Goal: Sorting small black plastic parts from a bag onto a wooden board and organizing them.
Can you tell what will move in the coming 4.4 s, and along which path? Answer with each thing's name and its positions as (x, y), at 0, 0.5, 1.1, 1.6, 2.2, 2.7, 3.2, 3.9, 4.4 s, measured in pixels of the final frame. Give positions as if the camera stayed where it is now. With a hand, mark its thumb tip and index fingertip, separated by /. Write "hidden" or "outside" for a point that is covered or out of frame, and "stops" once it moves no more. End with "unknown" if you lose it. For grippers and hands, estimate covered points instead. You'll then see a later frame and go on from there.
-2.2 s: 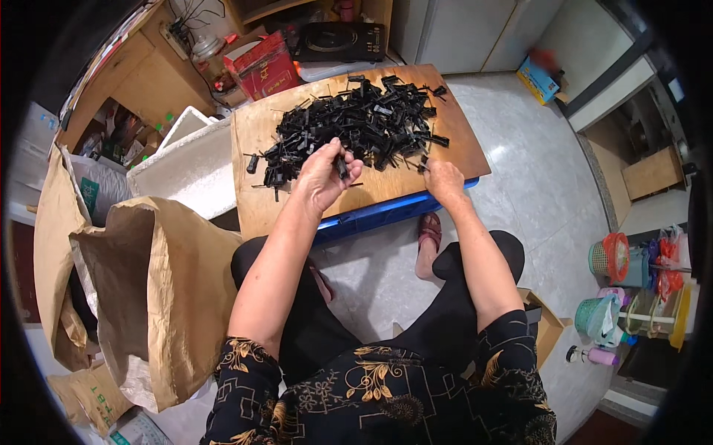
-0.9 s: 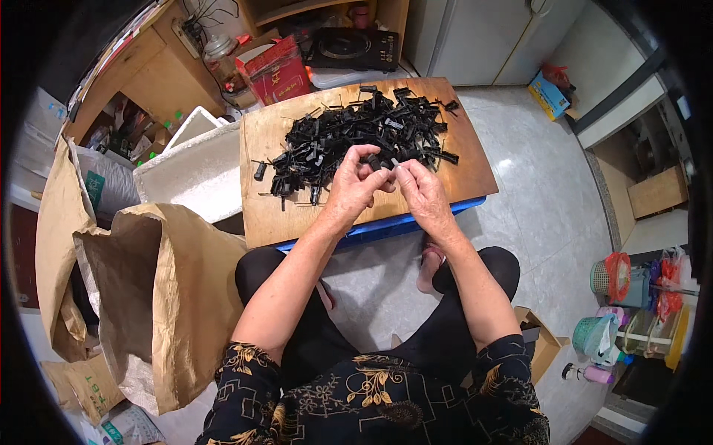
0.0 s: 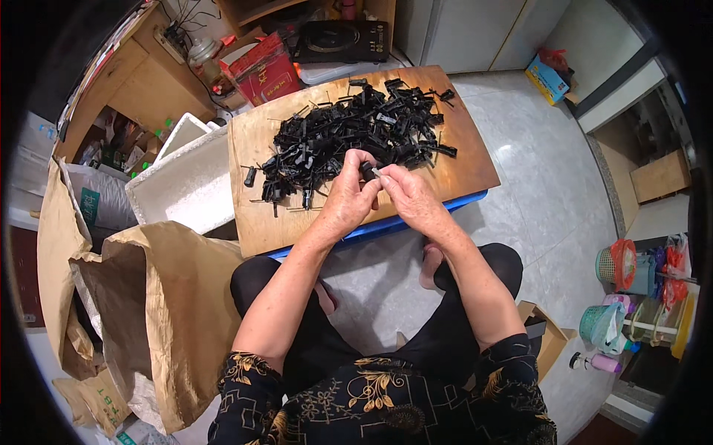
small metal blade: (377, 172) (371, 169) (378, 168) (375, 171) (370, 172) (365, 168) (396, 145) (397, 152) (384, 151)
small black plastic part: (367, 170) (366, 170) (365, 162) (365, 166) (362, 167) (357, 167) (358, 163) (375, 170) (373, 156)
handful of black plastic parts: hidden hidden hidden hidden hidden hidden (341, 192) (349, 211) hidden
left hand: (381, 181)/(374, 164) (370, 176)/(366, 158) (378, 172)/(373, 152) (379, 179)/(371, 162) (376, 180)/(369, 163) (368, 177)/(361, 160) (349, 152)/(354, 134) (379, 178)/(385, 153) (374, 171)/(375, 149)
right hand: (384, 178)/(380, 178) (375, 175)/(375, 178) (386, 171)/(381, 178) (383, 174)/(386, 185) (377, 177)/(382, 185) (370, 174)/(372, 178) (386, 159)/(379, 158) (387, 170)/(382, 166) (389, 156)/(376, 156)

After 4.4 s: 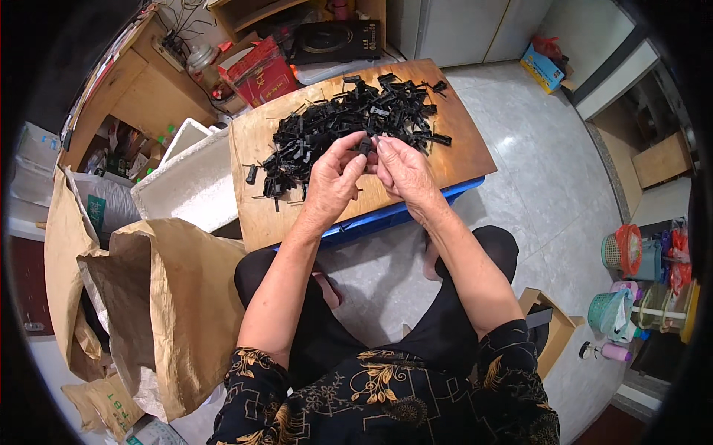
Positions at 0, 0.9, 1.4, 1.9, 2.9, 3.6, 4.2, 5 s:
white foam box: (189, 184) (189, 184) (189, 184) (189, 184) (189, 184) (189, 184) (183, 203) (181, 175)
green bucket with white interior: hidden hidden hidden (201, 436) (200, 394) (248, 406) (259, 424) (259, 424)
small metal blade: (375, 140) (368, 148) hidden hidden (363, 181) (361, 171) (367, 178) (371, 195)
small black plastic part: (365, 146) (366, 143) (355, 169) (100, 369) hidden hidden hidden hidden
left hand: (367, 160)/(368, 139) (364, 157)/(365, 137) (350, 179)/(351, 160) (96, 373)/(92, 357) (193, 365)/(191, 357) (265, 392)/(260, 389) (213, 200)/(211, 213) (206, 209)/(200, 220)
right hand: (380, 144)/(369, 146) (372, 152)/(365, 138) (368, 177)/(355, 163) (380, 157)/(365, 158) (377, 174)/(372, 176) (364, 178)/(358, 180) (375, 185)/(368, 184) (372, 199)/(370, 200)

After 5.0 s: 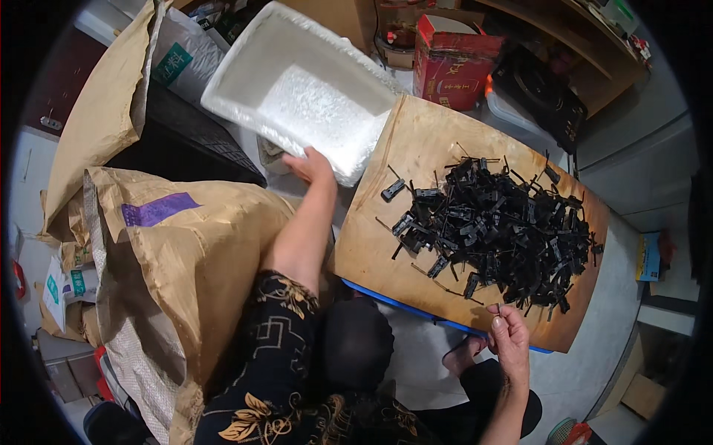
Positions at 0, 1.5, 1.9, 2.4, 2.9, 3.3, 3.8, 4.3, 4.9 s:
large open brown paper sack with woven lining: (184, 284) (184, 284) (223, 262) (207, 288) (196, 276) (177, 263) (154, 282) (150, 281) (165, 258)
white foam box: (303, 95) (281, 105) (281, 105) (281, 105) (281, 105) (281, 105) (281, 105) (317, 89) (307, 75)
small metal blade: (497, 310) (473, 309) (202, 412) hidden hidden hidden hidden hidden hidden
left hand: (306, 149)/(290, 153) (362, 277)/(361, 265) (300, 352)/(311, 349) (312, 318)/(320, 312) (309, 305)/(314, 295) (304, 299)/(307, 285) (316, 288)/(313, 266) (351, 142)/(355, 139) (335, 144)/(334, 151)
right hand: (497, 318)/(491, 311) (471, 317)/(472, 303) (228, 403)/(135, 375) (245, 444)/(196, 399) (249, 401)/(256, 415) (211, 373)/(214, 384) (219, 361)/(213, 365) (215, 400)/(194, 387) (219, 409)/(201, 392)

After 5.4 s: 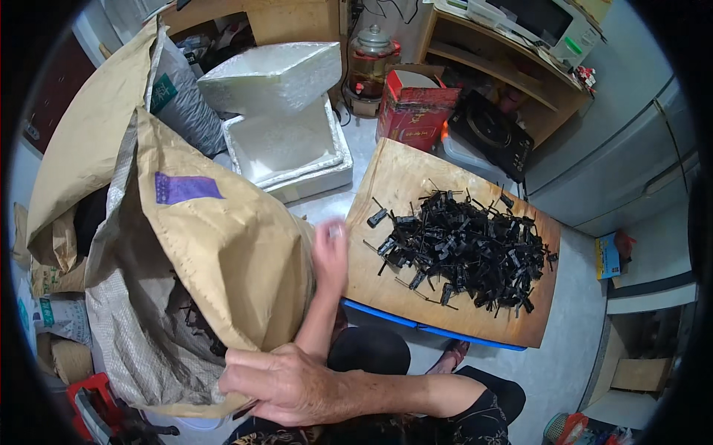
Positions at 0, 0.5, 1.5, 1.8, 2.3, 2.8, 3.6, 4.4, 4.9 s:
large open brown paper sack with woven lining: (195, 273) (195, 277) (246, 179) (256, 176) stops
blue plastic crate: (432, 329) (432, 329) (432, 329) (432, 329) (432, 329) (432, 329) (432, 329) (420, 340) (417, 338)
small metal blade: hidden hidden hidden hidden (476, 349) (462, 346) (455, 348) (453, 345) (452, 342)
left hand: (336, 232)/(337, 226) (294, 343)/(297, 331) (244, 282)/(262, 279) (248, 300)/(258, 303) (376, 318)/(378, 317) (408, 315)/(410, 317) (159, 361)/(155, 352) (342, 278)/(330, 280) (324, 276)/(320, 277)
right hand: (251, 409)/(229, 387) (246, 398)/(229, 388) (303, 332)/(300, 313) (482, 320)/(485, 313) (470, 336)/(465, 337) (453, 336)/(449, 338) (447, 340)/(442, 342) (448, 333)/(443, 337) (445, 330)/(441, 335)

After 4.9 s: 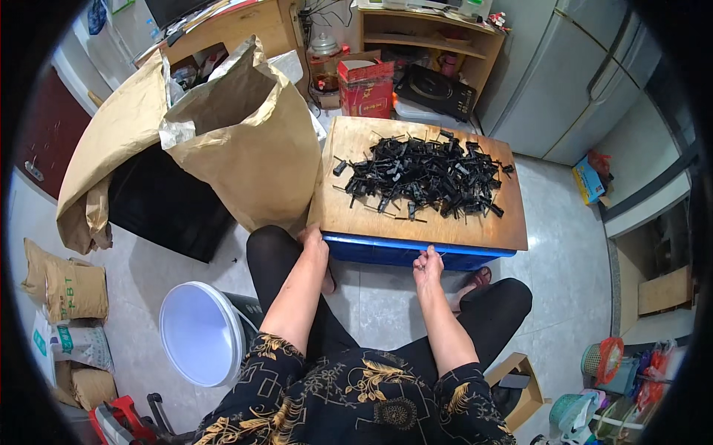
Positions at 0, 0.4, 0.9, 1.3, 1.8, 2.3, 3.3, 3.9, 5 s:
blue plastic crate: (407, 254) (408, 254) (462, 242) stops
small metal blade: (441, 255) (430, 264) (412, 278) (458, 218) (432, 218) (415, 220) (412, 223) (409, 223) (427, 216)
left hand: (318, 219)/(316, 222) (316, 224)/(310, 224) (351, 248)/(349, 254) (415, 232)/(417, 225) (403, 222)/(398, 224) (411, 223)/(404, 224) (410, 225)/(407, 211) (406, 228)/(403, 214) (410, 225)/(420, 213)
right hand: (431, 244)/(430, 250) (428, 247)/(427, 251) (414, 266)/(408, 272) (458, 217)/(447, 220) (434, 220)/(420, 225) (423, 222)/(413, 220) (415, 226)/(410, 226) (411, 226)/(408, 232) (421, 223)/(416, 219)

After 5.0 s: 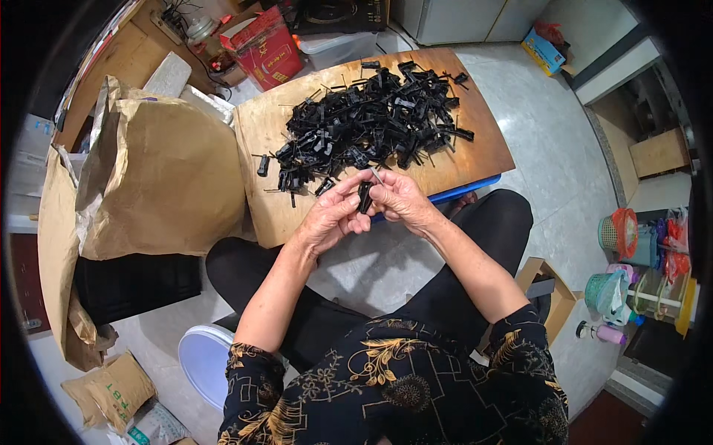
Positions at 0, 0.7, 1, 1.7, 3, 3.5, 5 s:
small metal blade: (377, 176) (374, 173) (372, 176) (359, 178) hidden hidden hidden
small black plastic part: (364, 197) (363, 189) (361, 194) (354, 172) (309, 171) (332, 201) (331, 225)
small black plastic part: hidden hidden hidden hidden (391, 160) (369, 145) (348, 180)
left hand: (359, 197)/(369, 175) (366, 198)/(372, 177) (365, 201)/(368, 176) (353, 183)/(354, 163) (307, 165)/(307, 151) (332, 175)/(333, 179) (352, 190)/(353, 170)
right hand: (372, 188)/(366, 184) (367, 186)/(367, 187) (366, 185)/(365, 186) (363, 179)/(356, 169) (391, 165)/(393, 150) (368, 153)/(378, 143) (365, 182)/(364, 170)

